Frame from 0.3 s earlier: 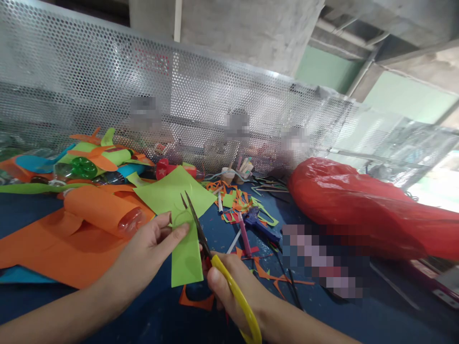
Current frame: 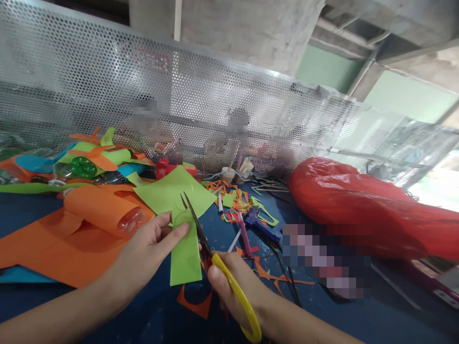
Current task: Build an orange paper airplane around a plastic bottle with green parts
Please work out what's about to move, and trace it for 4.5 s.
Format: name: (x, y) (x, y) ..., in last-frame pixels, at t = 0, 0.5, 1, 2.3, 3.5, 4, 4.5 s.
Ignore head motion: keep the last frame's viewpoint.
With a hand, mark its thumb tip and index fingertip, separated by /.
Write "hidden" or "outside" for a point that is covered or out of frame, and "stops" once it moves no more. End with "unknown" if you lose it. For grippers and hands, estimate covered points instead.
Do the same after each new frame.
yellow and red handled scissors: (212, 260) (213, 259) (215, 257) (221, 246) (215, 263) stops
rounded green paper piece: (185, 248) (179, 244) (173, 238) (174, 208) (159, 220) (160, 220) (160, 216)
left hand: (192, 221)/(197, 217) (194, 220)/(193, 217) (189, 216)/(187, 221) (164, 193)/(172, 195) (187, 220)/(189, 233) stops
right hand: (209, 266)/(214, 287) (208, 263)/(220, 282) (207, 261)/(225, 279) (217, 238)/(224, 272) (216, 277)/(215, 293) (218, 272)/(224, 290) (220, 268)/(223, 292)

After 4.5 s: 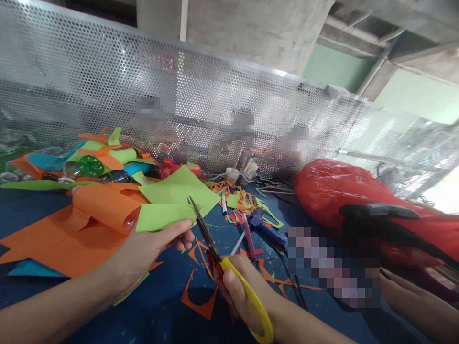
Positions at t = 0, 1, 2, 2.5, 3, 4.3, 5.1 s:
yellow and red handled scissors: (220, 263) (217, 264) (216, 264) (220, 267) (217, 268) (220, 233) (214, 248)
rounded green paper piece: (165, 216) (162, 206) (163, 198) (171, 202) hidden (188, 238) (199, 251)
left hand: (193, 219)/(192, 236) (189, 213)/(186, 226) (184, 208)/(181, 219) (191, 214)/(186, 231) unknown
right hand: (225, 270)/(227, 294) (216, 274)/(231, 286) (216, 278)/(230, 287) (222, 282)/(218, 302) (222, 287)/(227, 301) (218, 243)/(219, 233) (203, 267)/(211, 269)

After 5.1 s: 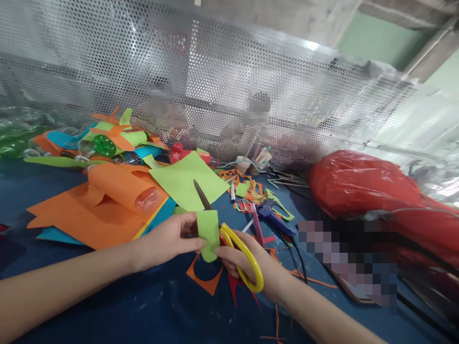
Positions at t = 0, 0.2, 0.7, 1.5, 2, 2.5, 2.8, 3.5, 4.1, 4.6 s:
yellow and red handled scissors: (224, 233) (223, 232) (231, 225) (229, 242) stops
rounded green paper piece: (209, 234) (203, 231) (207, 243) (191, 184) (193, 188) (193, 189) (193, 189) (194, 190) (196, 195) (200, 201)
left hand: (211, 242)/(218, 229) (208, 238)/(210, 225) (208, 240)/(212, 230) (198, 190)/(192, 190) (197, 191)/(196, 190) (199, 192)/(195, 194) (199, 192)/(190, 194) (198, 193)/(192, 195) (202, 197)/(199, 197) (204, 201)/(207, 201)
right hand: (212, 249)/(220, 252) (213, 248)/(222, 250) (222, 233)/(229, 239) (235, 258)/(225, 264) (233, 265)/(216, 255) (228, 261)/(221, 259) (232, 260)/(228, 261) (229, 258)/(230, 262) (236, 267)/(226, 266) (233, 268)/(225, 262)

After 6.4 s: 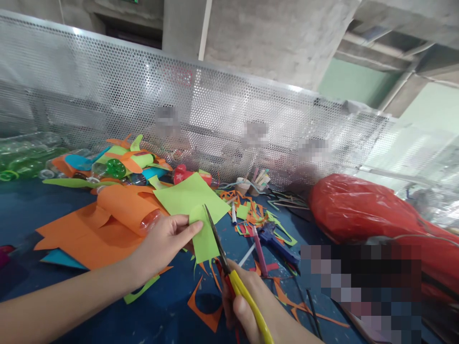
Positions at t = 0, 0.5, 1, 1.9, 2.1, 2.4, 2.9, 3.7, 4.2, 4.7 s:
yellow and red handled scissors: (229, 274) (229, 274) (245, 249) (244, 247) (241, 250) (256, 247) (249, 256) (234, 273) (229, 275) (232, 277)
rounded green paper piece: (203, 235) (203, 235) (209, 249) (204, 236) (202, 231) (219, 267) (225, 260) (192, 218) (195, 218) (201, 222)
left hand: (208, 222)/(210, 236) (207, 222)/(209, 236) (212, 245)/(213, 243) (204, 231)/(203, 237) (204, 226)/(202, 236) (217, 270)/(218, 281) (218, 271)/(216, 264) (188, 205)/(186, 209) (197, 208)/(192, 211) (205, 220)/(205, 229)
right hand: (233, 299)/(216, 284) (231, 293)/(211, 274) (214, 268)/(234, 267) (240, 235)/(234, 261) (244, 238)/(231, 264) (259, 236)/(239, 257) unknown

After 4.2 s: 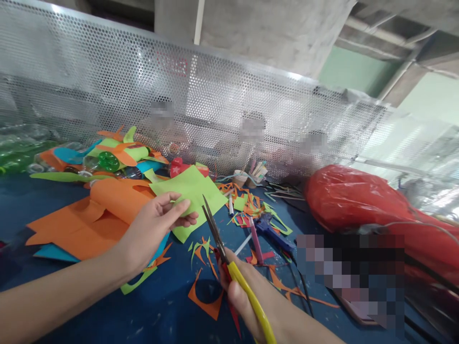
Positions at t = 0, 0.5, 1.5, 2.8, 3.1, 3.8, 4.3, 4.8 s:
yellow and red handled scissors: (225, 264) (228, 265) (227, 262) (227, 254) (235, 234) (236, 230) stops
rounded green paper piece: (190, 209) (197, 213) (197, 216) (190, 214) (187, 219) (214, 248) (212, 262) (221, 269)
rounded green paper piece: hidden hidden hidden hidden hidden (186, 234) (182, 238) (204, 244)
left hand: (193, 199)/(187, 202) (200, 211)/(201, 220) (202, 213)/(202, 220) (198, 210)/(196, 216) (197, 216)/(196, 217) (193, 224)/(197, 223) (175, 232)/(187, 226) (197, 236)/(195, 238)
right hand: (225, 285)/(213, 273) (229, 294)/(217, 245) (228, 278)/(223, 278) (219, 252)/(230, 269) (231, 244)/(235, 242) (221, 252)/(224, 252) (222, 260)/(215, 259) (224, 254)/(219, 256)

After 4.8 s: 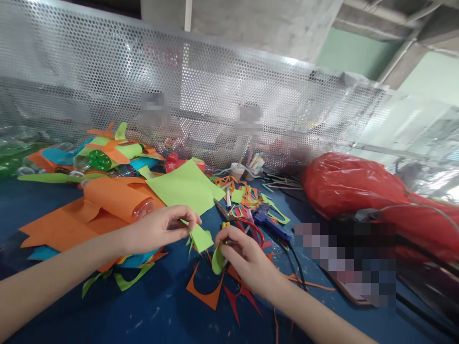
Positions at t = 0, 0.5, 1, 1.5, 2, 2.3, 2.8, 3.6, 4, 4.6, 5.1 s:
rounded green paper piece: (218, 260) (207, 261) (211, 258) (210, 262) (211, 264) (211, 264) (210, 263) (208, 261) (201, 251) (209, 250) (200, 237)
rounded green paper piece: (200, 237) (206, 231) (202, 228) (205, 233) (208, 233) (209, 234) (207, 233) (206, 231) (200, 225) (203, 236) (194, 229)
left hand: (192, 230)/(190, 231) (196, 213)/(204, 214) (203, 233)/(205, 224) (203, 239)/(207, 216) (204, 237)/(205, 217) (207, 244)/(206, 225) (206, 246)/(208, 227) (204, 241)/(202, 222) (198, 233)/(195, 212) (201, 235)/(198, 252) (198, 231)/(188, 248)
right hand: (221, 245)/(216, 248) (214, 249)/(213, 250) (213, 246)/(211, 247) (210, 248)/(216, 234) (210, 251)/(212, 244) (211, 251)/(213, 243) (212, 246)/(217, 248) (212, 243)/(215, 247) (209, 248)/(213, 251) (212, 245)/(215, 248) (229, 234)/(234, 228)

